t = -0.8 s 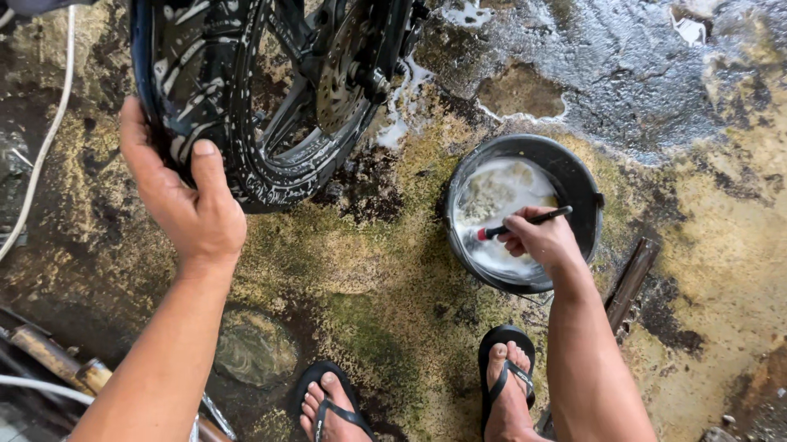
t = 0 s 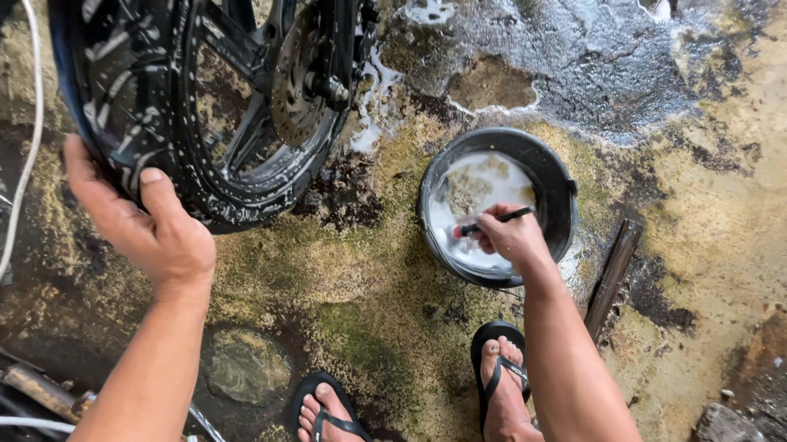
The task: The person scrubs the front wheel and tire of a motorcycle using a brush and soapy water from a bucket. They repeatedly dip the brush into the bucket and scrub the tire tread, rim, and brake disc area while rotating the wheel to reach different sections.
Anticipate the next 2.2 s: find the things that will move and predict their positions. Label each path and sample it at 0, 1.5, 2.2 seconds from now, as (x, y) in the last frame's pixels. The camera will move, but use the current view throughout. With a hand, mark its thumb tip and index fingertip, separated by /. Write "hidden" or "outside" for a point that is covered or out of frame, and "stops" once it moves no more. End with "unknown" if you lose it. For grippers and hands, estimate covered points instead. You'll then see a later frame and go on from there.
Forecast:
black-handled brush with red collar: (492, 221) (268, 195) (282, 260)
left hand: (148, 176)/(76, 142) outside (39, 196)/(32, 159)
right hand: (480, 217)/(476, 227) (266, 206)/(254, 201) (277, 269)/(275, 270)

